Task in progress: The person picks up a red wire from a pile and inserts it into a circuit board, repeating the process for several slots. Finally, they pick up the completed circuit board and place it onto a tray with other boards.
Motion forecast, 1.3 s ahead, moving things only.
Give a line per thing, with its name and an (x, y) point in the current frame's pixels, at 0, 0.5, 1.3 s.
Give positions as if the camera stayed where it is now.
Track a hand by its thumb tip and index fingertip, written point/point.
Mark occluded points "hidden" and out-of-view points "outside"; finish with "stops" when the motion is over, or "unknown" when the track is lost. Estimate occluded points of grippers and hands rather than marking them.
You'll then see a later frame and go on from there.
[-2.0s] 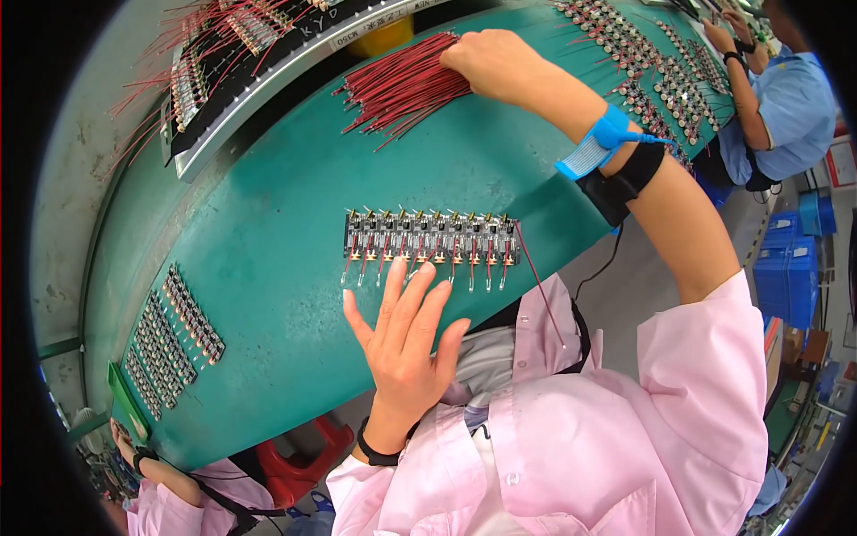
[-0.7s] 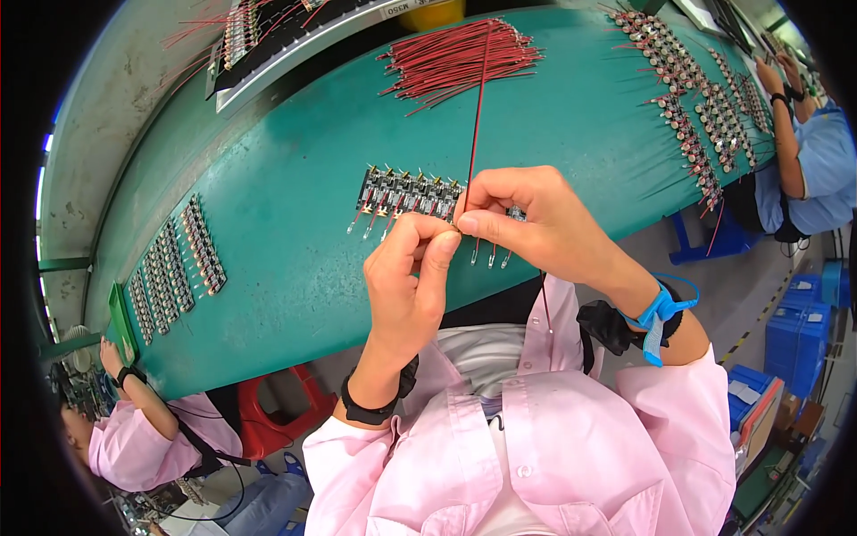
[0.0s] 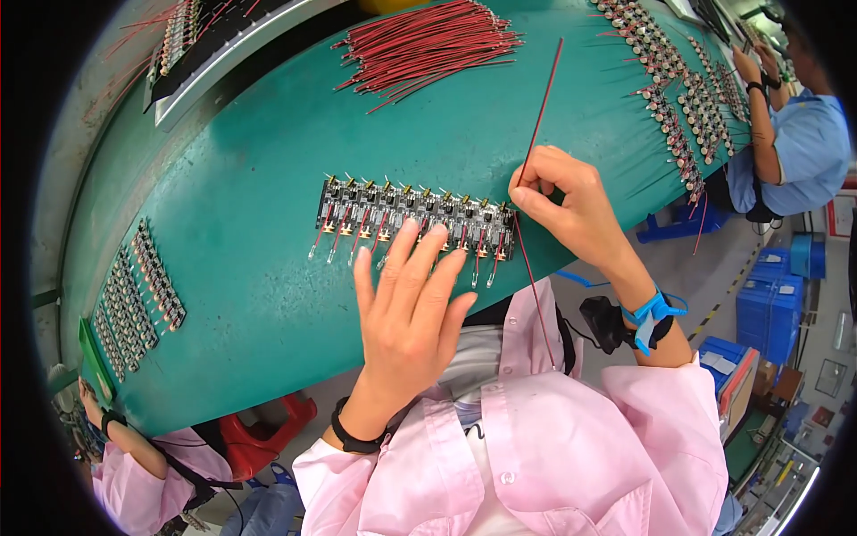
red wire: (541, 113) (542, 125) (552, 139)
right hand: (518, 196)/(530, 194) (508, 203)/(516, 200) (509, 203)/(513, 199)

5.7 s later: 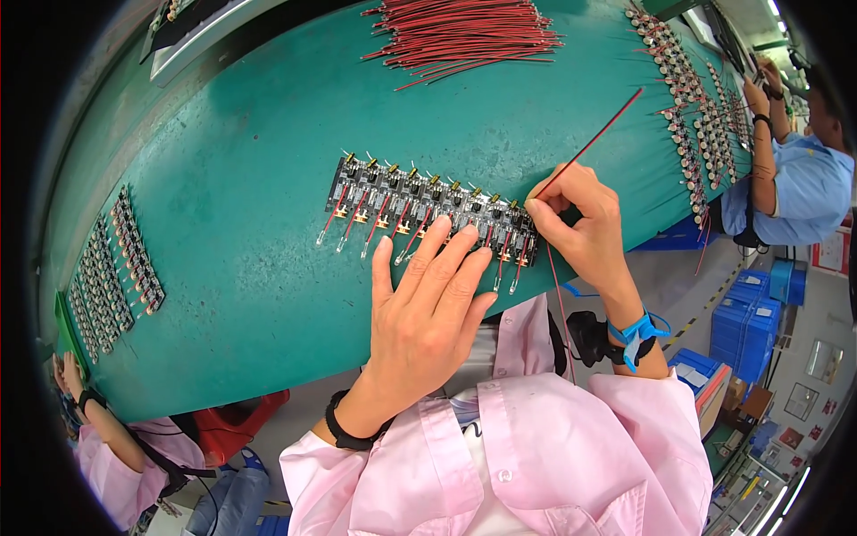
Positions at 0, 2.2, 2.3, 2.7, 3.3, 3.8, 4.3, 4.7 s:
red wire: (587, 145) (590, 181) (588, 185) (564, 230) (517, 306) stops
red wire: hidden hidden hidden hidden hidden hidden (518, 5) (467, 91)
right hand: (536, 205)/(543, 204) (531, 208)/(538, 206) (530, 208)/(537, 209) (533, 220)/(539, 214) (561, 197)/(553, 186) (511, 26)/(507, 22) (523, 47)/(524, 53) (479, 239)/(476, 233)

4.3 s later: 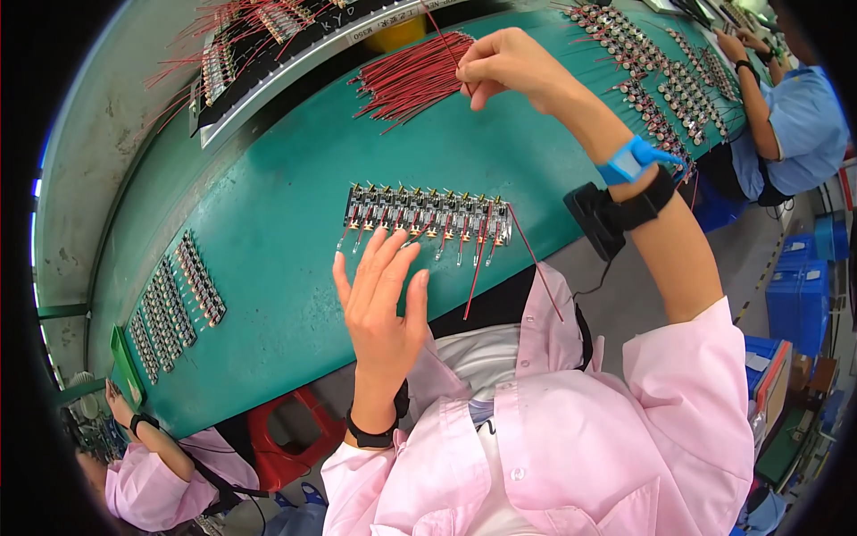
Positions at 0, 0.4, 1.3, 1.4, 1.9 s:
red wire: (446, 47) (401, 124) (431, 133) (435, 134) (493, 104)
left hand: (422, 273)/(420, 248) (435, 259)/(430, 241) (423, 251)/(423, 253) (423, 251)/(422, 254) (429, 270)/(422, 250)
right hand: (461, 78)/(465, 82) (425, 216)/(426, 214) (439, 241)/(443, 233) (438, 243)/(442, 234) (486, 185)/(491, 181)

